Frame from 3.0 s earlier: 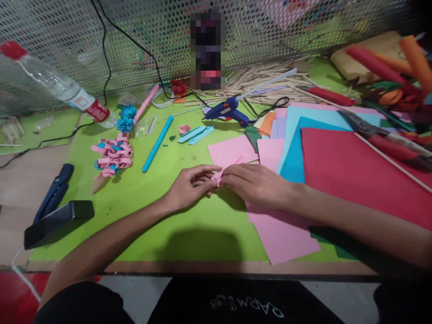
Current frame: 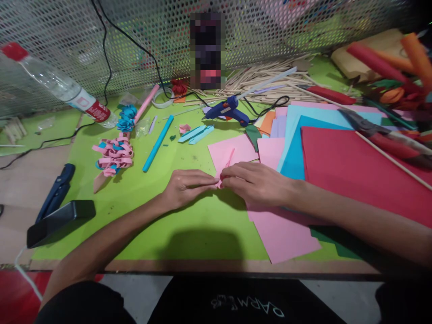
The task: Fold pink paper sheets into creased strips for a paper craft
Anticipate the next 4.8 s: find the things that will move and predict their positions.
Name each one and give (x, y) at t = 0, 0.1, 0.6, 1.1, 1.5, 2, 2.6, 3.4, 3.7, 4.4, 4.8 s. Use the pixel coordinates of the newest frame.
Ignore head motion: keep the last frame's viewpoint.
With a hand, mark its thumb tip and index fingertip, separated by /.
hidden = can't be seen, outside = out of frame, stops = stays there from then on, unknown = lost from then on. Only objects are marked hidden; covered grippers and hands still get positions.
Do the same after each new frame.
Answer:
narrow folded pink paper strip: (225, 168) (226, 168) (225, 169) (215, 186) (213, 189) (213, 192) (214, 190) (214, 184) (219, 186) stops
left hand: (215, 190)/(222, 182) (215, 189)/(222, 182) (217, 194)/(222, 179) (215, 225)/(220, 156) (214, 229)/(220, 159) (216, 226)/(220, 161) (214, 219)/(218, 160) (218, 214)/(215, 161) (218, 212)/(221, 180) (220, 201)/(219, 193) (220, 199)/(217, 188)
right hand: (233, 185)/(222, 184) (232, 185)/(223, 185) (232, 187)/(222, 186) (229, 208)/(219, 208) (229, 213)/(220, 213) (227, 218)/(223, 219) (231, 215)/(222, 216) (216, 198)/(222, 201) (224, 193)/(231, 202) (226, 194)/(225, 188) (227, 194)/(226, 190)

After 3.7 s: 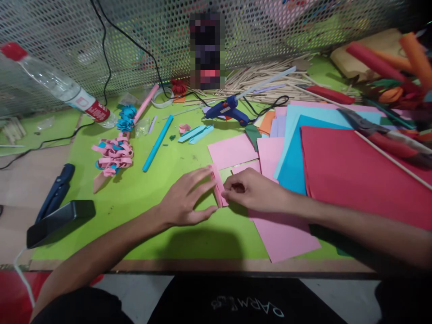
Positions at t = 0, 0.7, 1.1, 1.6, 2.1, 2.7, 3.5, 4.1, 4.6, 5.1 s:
narrow folded pink paper strip: (219, 185) (219, 185) (220, 186) (220, 187) (219, 189) (218, 188) (219, 188) (223, 193) stops
left hand: (218, 211)/(221, 180) (220, 200)/(219, 192) (221, 198)/(217, 188) (224, 200)/(219, 178) (217, 185)/(219, 181) (212, 184)/(210, 182) (215, 187)/(215, 184) (220, 195)/(221, 195) (225, 196)/(223, 198) (223, 197)/(222, 200)
right hand: (224, 193)/(232, 201) (227, 194)/(225, 188) (227, 193)/(226, 190) (226, 194)/(220, 182) (227, 197)/(224, 192) (230, 189)/(228, 189) (224, 190)/(224, 189) (233, 196)/(224, 198) (229, 194)/(228, 197) (228, 194)/(230, 202)

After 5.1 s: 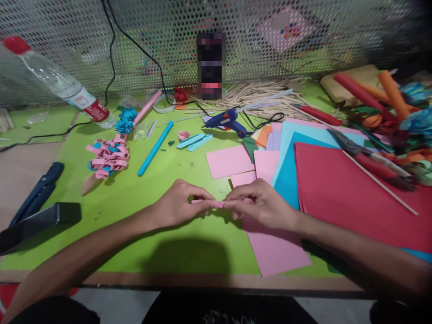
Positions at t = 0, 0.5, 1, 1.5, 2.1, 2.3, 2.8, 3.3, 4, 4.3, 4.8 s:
narrow folded pink paper strip: (219, 204) (221, 194) (222, 192) (227, 191) (229, 157) stops
small pink paper sheet: hidden hidden hidden hidden (243, 220) (243, 220) (258, 211) (225, 217) (205, 208) (203, 206) (215, 208)
long pink paper sheet: (269, 236) (269, 236) (269, 236) (269, 236) (269, 236) (287, 232) (315, 219) (257, 232) (244, 227) (255, 225) (274, 235)
left hand: (219, 207)/(217, 210) (213, 195)/(211, 203) (211, 195)/(207, 204) (208, 191)/(206, 203) (221, 166)/(222, 156) (233, 195)/(243, 183) (231, 218)/(244, 210) (232, 230)/(227, 222) (206, 228)/(211, 213) (220, 237)/(229, 214) (229, 251)/(243, 228)
right hand: (224, 205)/(226, 213) (232, 193)/(232, 199) (236, 189)/(236, 195) (252, 182)/(258, 199) (264, 172)/(249, 176) (263, 175)/(245, 173) (273, 169)/(278, 176) (248, 188)/(237, 171) (242, 195)/(236, 178) (260, 176)/(248, 174) (268, 172)/(262, 180)

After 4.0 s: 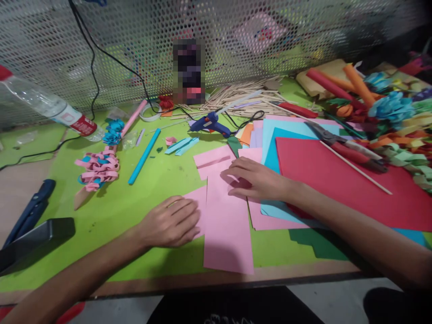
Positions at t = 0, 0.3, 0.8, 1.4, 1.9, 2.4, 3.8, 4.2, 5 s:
small pink paper sheet: (196, 209) (194, 207) (205, 209) (209, 213) (198, 210) (197, 206) (204, 209) stops
long pink paper sheet: (228, 222) (235, 219) (252, 227) (267, 224) (270, 234) stops
left hand: (198, 228)/(201, 213) (212, 236)/(219, 213) (221, 248)/(233, 224) (217, 234)/(224, 213) (201, 218)/(201, 195) (198, 212)/(198, 193) (200, 216)/(202, 208) (202, 221)/(202, 213) (199, 221)/(198, 201)
right hand: (230, 193)/(223, 177) (243, 173)/(233, 172) (248, 168)/(245, 176) (246, 179)/(234, 180) (220, 198)/(220, 197) (220, 196)/(217, 196) (223, 204)/(216, 203) (217, 216)/(204, 209) (215, 224)/(210, 214)

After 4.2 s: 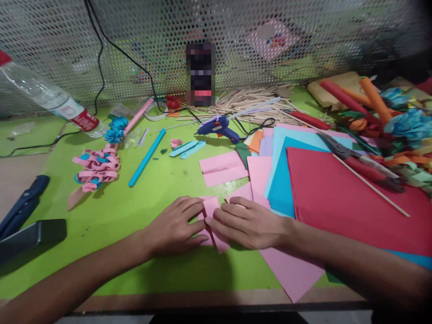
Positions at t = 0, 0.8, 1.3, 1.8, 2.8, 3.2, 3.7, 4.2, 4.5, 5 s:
left hand: (206, 232)/(206, 223) (202, 232)/(202, 210) (199, 226)/(202, 211) (203, 233)/(201, 213) (201, 231)/(200, 213) (201, 232)/(199, 213) (201, 232)/(200, 213) (205, 235)/(205, 212) (209, 238)/(203, 215) (208, 238)/(203, 217)
right hand: (223, 229)/(210, 221) (220, 236)/(214, 225) (220, 240)/(212, 223) (221, 238)/(212, 225) (219, 242)/(208, 226) (220, 243)/(208, 226) (220, 243)/(208, 226) (219, 242)/(208, 226) (221, 243)/(208, 225) (235, 246)/(219, 230)

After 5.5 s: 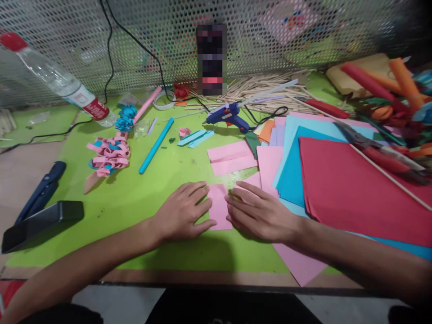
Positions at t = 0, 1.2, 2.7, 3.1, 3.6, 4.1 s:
small pink paper sheet: (219, 207) (219, 207) (223, 177) (224, 181) (229, 169) (223, 177)
left hand: (216, 222)/(210, 205) (220, 234)/(220, 218) (197, 150)/(197, 152) (226, 180)/(225, 182) (215, 166)/(214, 169) (209, 168)/(212, 169)
right hand: (233, 216)/(228, 211) (231, 233)/(224, 198) (234, 174)/(238, 180) (233, 177)/(230, 179) (242, 150)/(242, 149) (232, 169)/(234, 174)

